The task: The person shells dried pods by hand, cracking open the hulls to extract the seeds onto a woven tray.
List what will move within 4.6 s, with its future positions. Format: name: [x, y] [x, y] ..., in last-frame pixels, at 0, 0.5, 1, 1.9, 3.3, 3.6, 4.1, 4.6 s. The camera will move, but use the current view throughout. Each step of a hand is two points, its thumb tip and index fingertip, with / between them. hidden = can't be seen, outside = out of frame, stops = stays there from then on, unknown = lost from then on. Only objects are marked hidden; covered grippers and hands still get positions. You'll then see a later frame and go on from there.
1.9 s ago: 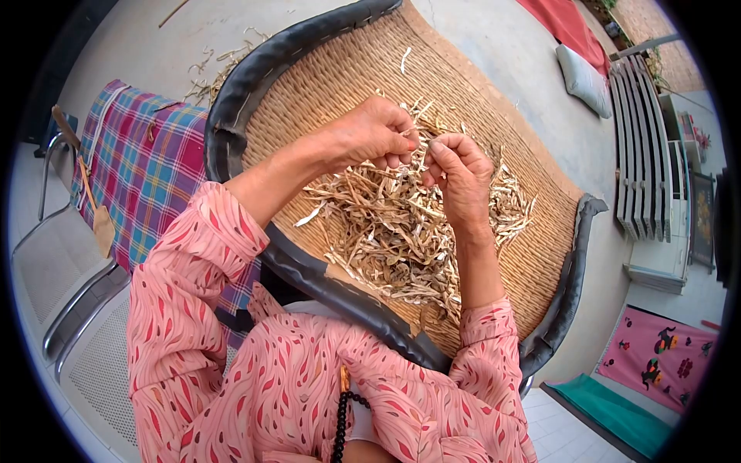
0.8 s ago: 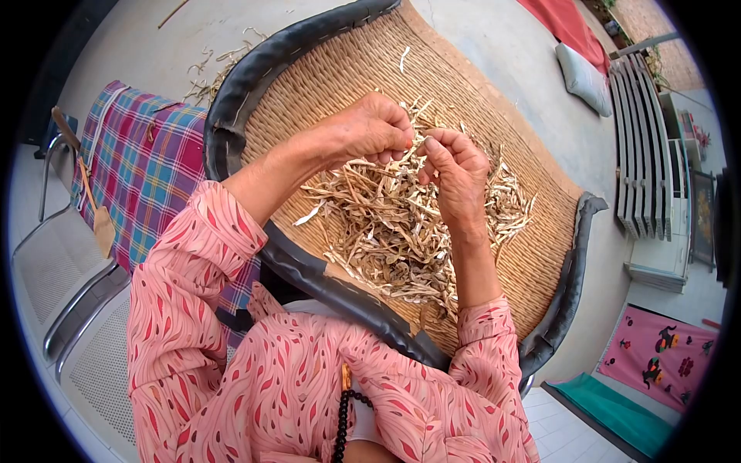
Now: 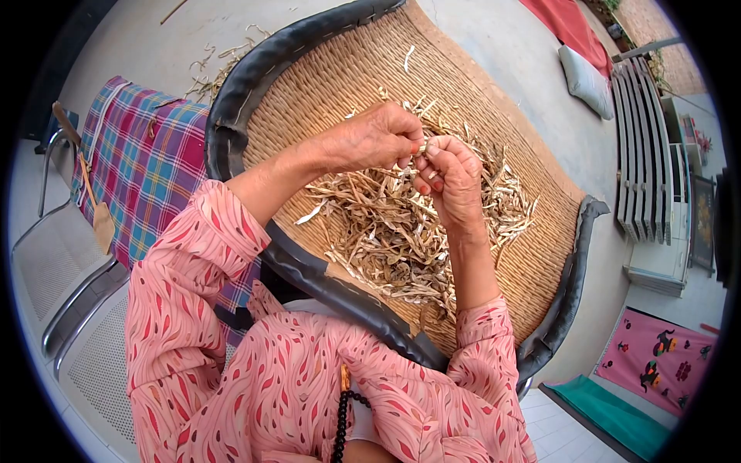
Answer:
small dried bean pod: [423, 148] [417, 145] [421, 138] [422, 138] [423, 134] [420, 134] [428, 132] [438, 145]
left hand: [419, 147]/[411, 157] [417, 139]/[406, 147] [418, 140]/[414, 141] [416, 138]/[401, 145] [418, 122]/[406, 125] [413, 149]/[412, 133] [424, 129]/[415, 128] [403, 155]/[387, 155]
right hand: [433, 146]/[429, 151] [421, 146]/[419, 152] [428, 140]/[419, 141] [426, 144]/[422, 145] [427, 146]/[421, 146] [422, 138]/[414, 138] [436, 134]/[429, 135] [448, 148]/[447, 141]

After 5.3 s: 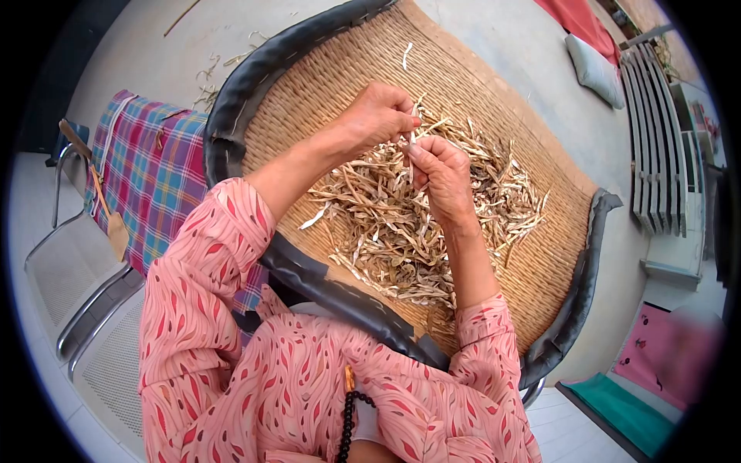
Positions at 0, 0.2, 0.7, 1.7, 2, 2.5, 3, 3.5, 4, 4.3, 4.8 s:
pale dried bean pod: [412, 137] [413, 133] [410, 132] outside hidden hidden hidden hidden hidden hidden hidden
brown dried bean pod: hidden hidden hidden hidden hidden hidden hidden [365, 165] [401, 154] [428, 146] [440, 137]
left hand: [420, 122]/[413, 127] [419, 118]/[414, 123] [418, 120]/[410, 126] [395, 168]/[399, 172] [384, 127]/[387, 134] [386, 139]/[383, 145] [404, 107]/[392, 112] [407, 98]/[396, 102] [401, 95]/[392, 103] [412, 96]/[398, 110] [388, 122]/[385, 127]
right hand: [412, 145]/[409, 152] [413, 147]/[411, 151] [408, 157]/[412, 157] outside/[358, 4] outside [384, 201]/[398, 203] [362, 198]/[380, 201] [365, 181]/[374, 181] [367, 182]/[377, 181] [410, 147]/[415, 158] [433, 134]/[436, 134]

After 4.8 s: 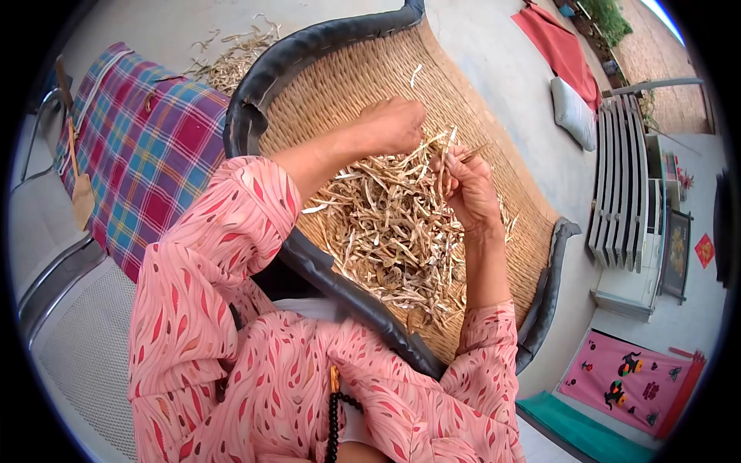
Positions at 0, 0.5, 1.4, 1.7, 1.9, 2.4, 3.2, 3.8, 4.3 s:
thin dried bean pod: hidden hidden [404, 165] [419, 140] [415, 142] hidden hidden hidden hidden
left hand: [408, 132]/[404, 136] [382, 149]/[389, 149] [401, 137]/[395, 132] [422, 113]/[409, 114] [423, 121]/[423, 128] [418, 117]/[419, 123] [403, 152]/[402, 155] [425, 101]/[411, 106] [414, 99]/[406, 105]
right hand: [449, 151]/[450, 152] [368, 7]/[365, 11] [404, 173]/[401, 181] [422, 151]/[416, 156] [411, 150]/[403, 160] [403, 179]/[402, 183] [406, 165]/[402, 172] [367, 166]/[374, 165] [341, 181]/[352, 183]

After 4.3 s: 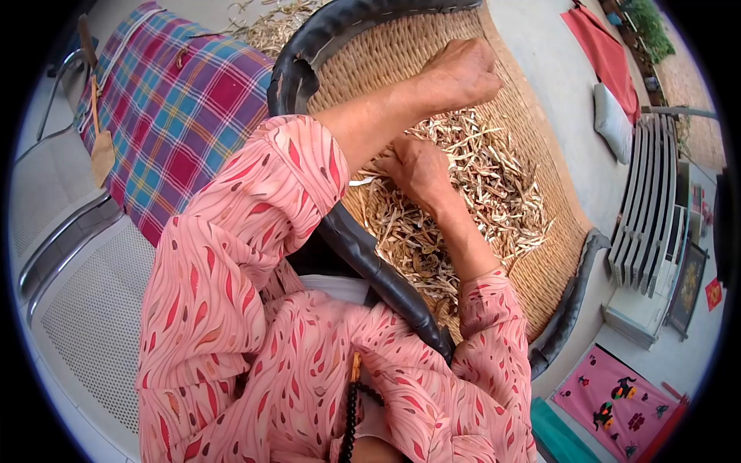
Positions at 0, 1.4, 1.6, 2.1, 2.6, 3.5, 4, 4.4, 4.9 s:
long dried bean pod: hidden [481, 132] [483, 133] [482, 131] [488, 128] [492, 130] [493, 136] outside hidden
left hand: [482, 82]/[474, 88] [492, 122]/[485, 120] [486, 128]/[488, 124] [482, 118]/[483, 119] [498, 110]/[488, 114] [495, 125]/[489, 119] [496, 125]/[489, 126] [468, 73]/[463, 75] [455, 32]/[456, 35]
right hand: [390, 156]/[401, 160] [482, 141]/[477, 146] [482, 144]/[479, 150] [485, 145]/[482, 148] [491, 141]/[482, 139] [495, 138]/[490, 138] [484, 141]/[476, 146] outside [409, 127]/[418, 132]

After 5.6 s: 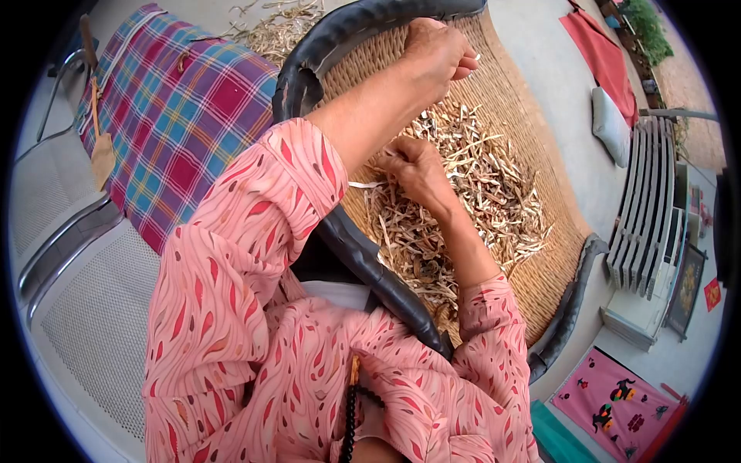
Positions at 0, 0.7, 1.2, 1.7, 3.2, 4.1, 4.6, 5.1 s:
left hand: [465, 42]/[471, 48] [484, 71]/[483, 66] [485, 82]/[484, 78] [487, 86]/[485, 83] [501, 144]/[493, 142] [493, 156]/[504, 147] [491, 155]/[502, 146] [487, 160]/[497, 149]
right hand: [384, 158]/[389, 165] [490, 149]/[480, 146] [468, 162]/[460, 162] [456, 174]/[450, 168] [495, 163]/[495, 170] [500, 163]/[497, 165] [501, 160]/[495, 169] [488, 167]/[485, 164]

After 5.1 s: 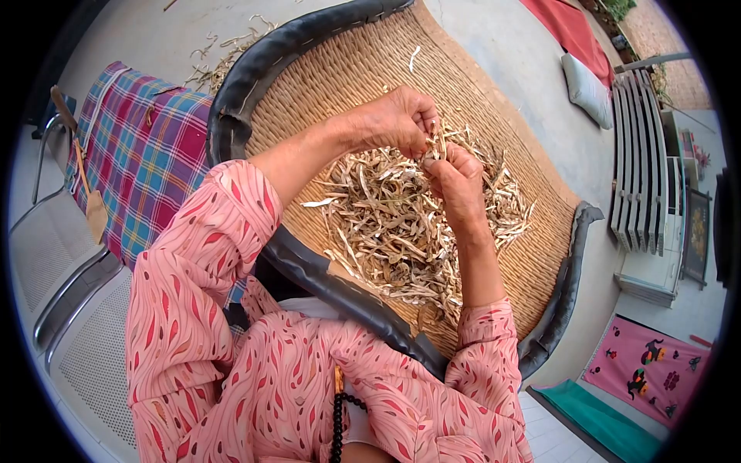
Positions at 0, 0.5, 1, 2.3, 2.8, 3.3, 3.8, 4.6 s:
tan dried bean pod: [438, 144] [440, 141] [445, 142] [440, 134] [427, 65] hidden hidden hidden
pile of dried bean pods: [413, 216] [413, 216] [413, 216] [413, 216] [413, 216] [413, 216] [419, 206] [416, 191]
left hand: [423, 151]/[433, 137] [411, 158]/[421, 146] [434, 149]/[430, 141] [414, 137]/[405, 136] [377, 135]/[382, 136] [360, 136]/[363, 138] [362, 230]/[376, 190] [401, 110]/[399, 95]
right hand: [427, 157]/[424, 156] [430, 148]/[429, 153] [439, 146]/[434, 153] [426, 147]/[427, 151] [428, 61]/[431, 69] [415, 47]/[428, 27] [434, 289]/[452, 235] [389, 283]/[365, 270]

